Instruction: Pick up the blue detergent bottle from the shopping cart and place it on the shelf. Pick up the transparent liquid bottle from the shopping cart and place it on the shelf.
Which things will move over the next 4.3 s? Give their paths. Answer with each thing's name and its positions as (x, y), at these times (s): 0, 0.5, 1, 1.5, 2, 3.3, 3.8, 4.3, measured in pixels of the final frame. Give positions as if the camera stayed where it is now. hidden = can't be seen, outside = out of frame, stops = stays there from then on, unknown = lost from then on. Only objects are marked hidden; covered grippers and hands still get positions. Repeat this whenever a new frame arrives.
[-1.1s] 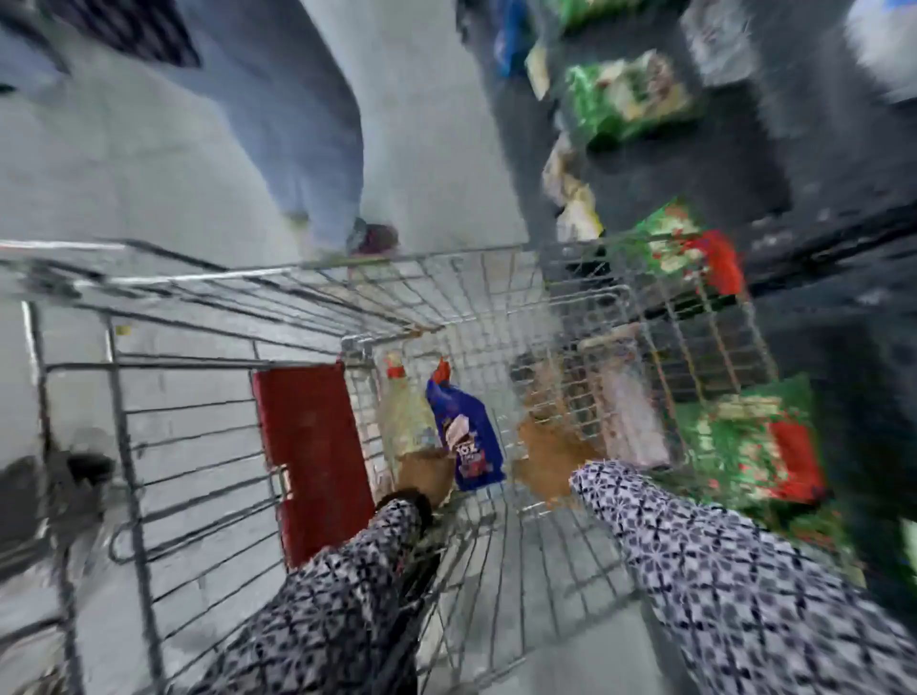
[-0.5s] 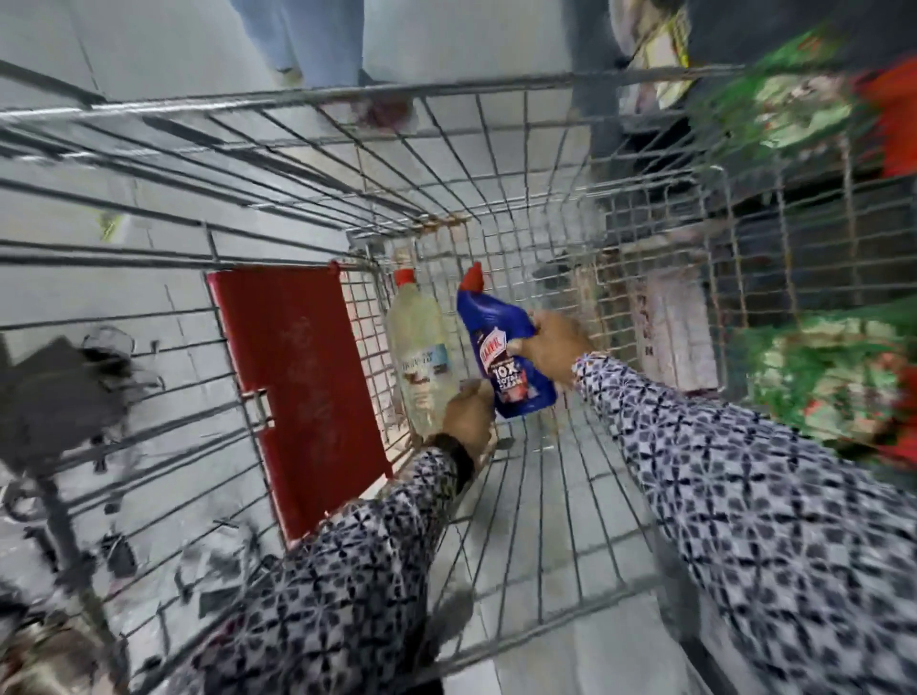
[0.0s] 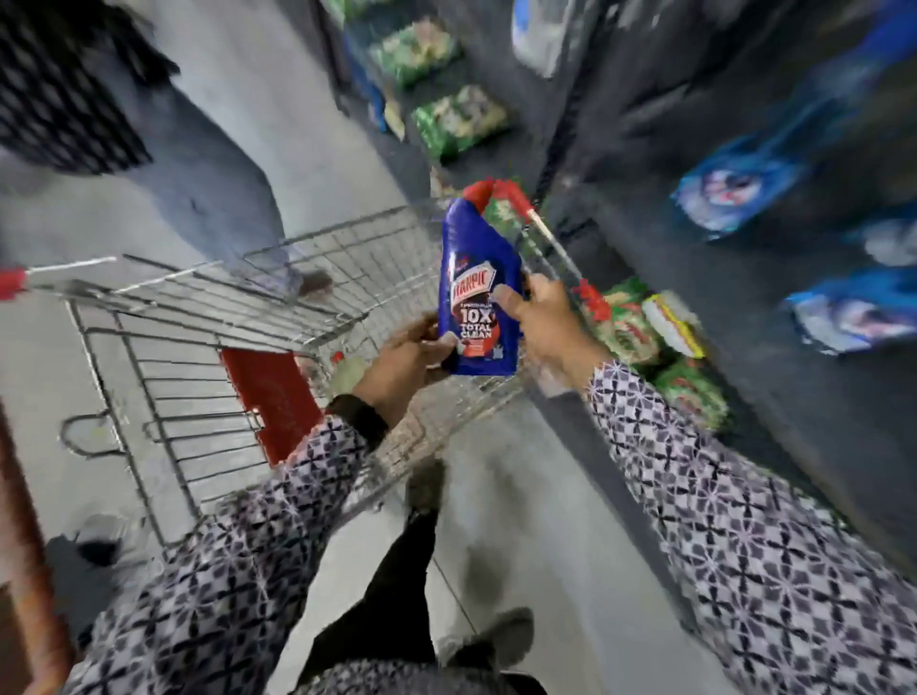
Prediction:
transparent liquid bleach bottle with red cap: (345, 377) hidden hidden hidden hidden (351, 384) (357, 377) (453, 300)

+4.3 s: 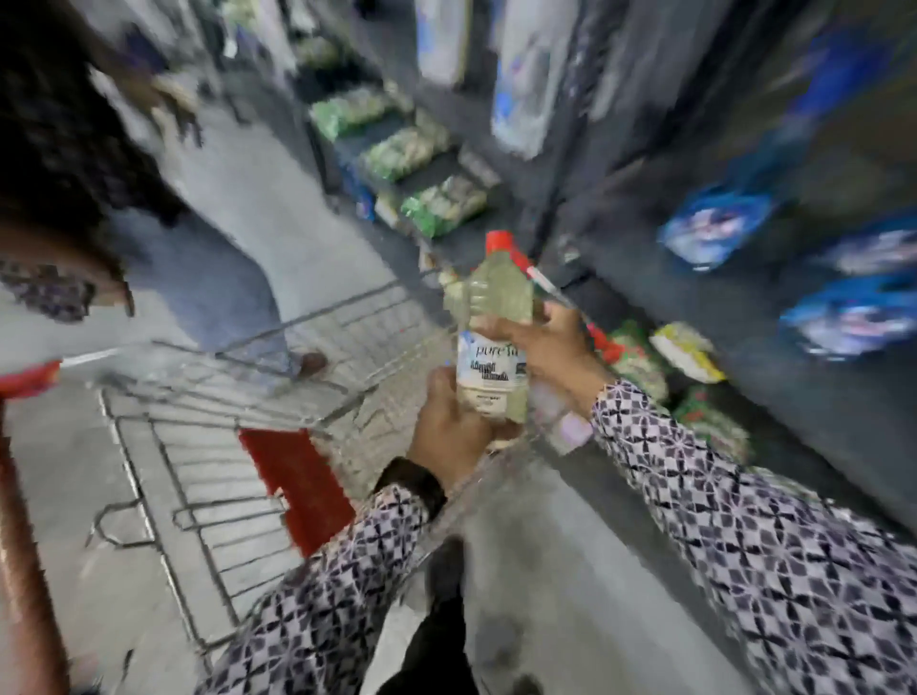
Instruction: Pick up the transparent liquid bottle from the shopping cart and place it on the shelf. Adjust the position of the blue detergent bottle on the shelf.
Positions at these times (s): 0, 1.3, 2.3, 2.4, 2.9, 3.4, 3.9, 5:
transparent liquid bleach bottle with red cap: (494, 340) hidden outside outside outside outside outside hidden

